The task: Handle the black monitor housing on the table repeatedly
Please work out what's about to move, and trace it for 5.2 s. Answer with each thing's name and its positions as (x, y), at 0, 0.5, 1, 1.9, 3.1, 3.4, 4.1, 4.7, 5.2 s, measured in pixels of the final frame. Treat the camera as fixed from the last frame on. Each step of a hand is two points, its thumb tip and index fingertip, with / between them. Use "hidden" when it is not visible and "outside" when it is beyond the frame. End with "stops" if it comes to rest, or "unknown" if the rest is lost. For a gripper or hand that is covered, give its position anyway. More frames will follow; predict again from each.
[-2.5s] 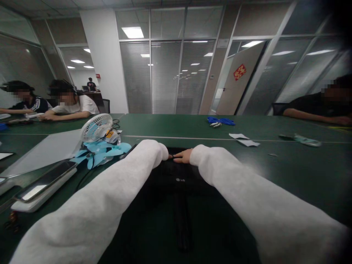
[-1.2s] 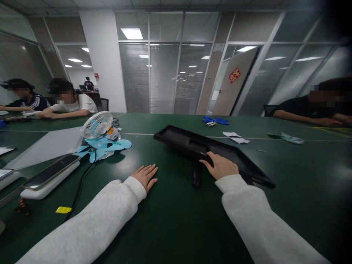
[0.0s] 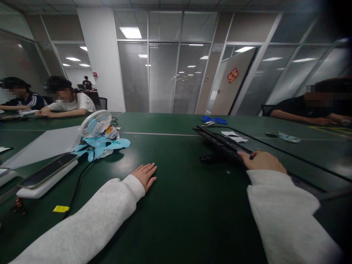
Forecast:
black LG monitor housing: (240, 155) (239, 153) (236, 153) (201, 148) (175, 156) stops
left hand: (155, 178)/(157, 167) (155, 178)/(157, 167) (155, 178)/(156, 166) (154, 175)/(158, 158) (156, 171)/(160, 156) (156, 171)/(160, 157) (156, 170)/(160, 158) (154, 169)/(157, 156) (153, 168)/(157, 154)
right hand: (239, 150)/(250, 158) (239, 149)/(246, 156) (232, 158)/(230, 150) (203, 161)/(198, 154) (192, 168)/(199, 163) (193, 169)/(202, 163) stops

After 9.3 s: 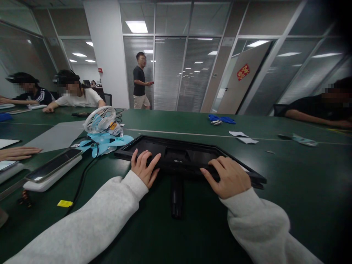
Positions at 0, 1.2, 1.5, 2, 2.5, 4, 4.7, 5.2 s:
right hand: (203, 170)/(211, 167) (203, 170)/(212, 168) (203, 170)/(211, 168) (202, 172)/(208, 168) (198, 174)/(201, 165) stops

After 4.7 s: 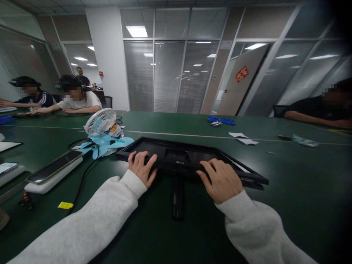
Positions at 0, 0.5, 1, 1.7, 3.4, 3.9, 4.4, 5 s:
right hand: (199, 172)/(201, 165) (199, 172)/(202, 164) (199, 171)/(201, 164) (193, 178)/(189, 162) (202, 146)/(205, 144) (172, 147)/(177, 139) (176, 152)/(176, 150) (185, 177)/(188, 164)

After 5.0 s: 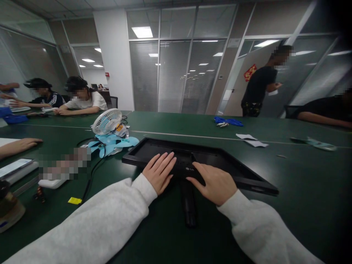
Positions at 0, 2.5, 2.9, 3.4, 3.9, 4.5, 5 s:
black LG monitor housing: (187, 162) hidden (266, 159) stops
left hand: (171, 176)/(176, 159) (164, 175)/(165, 166) unknown

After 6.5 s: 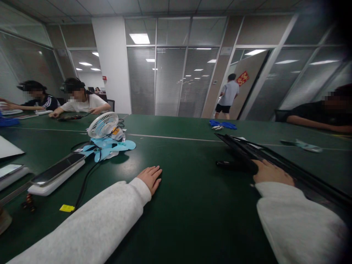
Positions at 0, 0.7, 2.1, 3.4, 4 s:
black LG monitor housing: (260, 161) (259, 161) (180, 163) stops
left hand: (160, 180)/(162, 170) (160, 180)/(162, 170) (164, 178)/(167, 171) (165, 177)/(169, 165) (165, 178)/(170, 167)
right hand: (259, 170)/(252, 160) (253, 171)/(248, 160) (197, 176)/(194, 162) (208, 174)/(212, 170) (210, 174)/(214, 169)

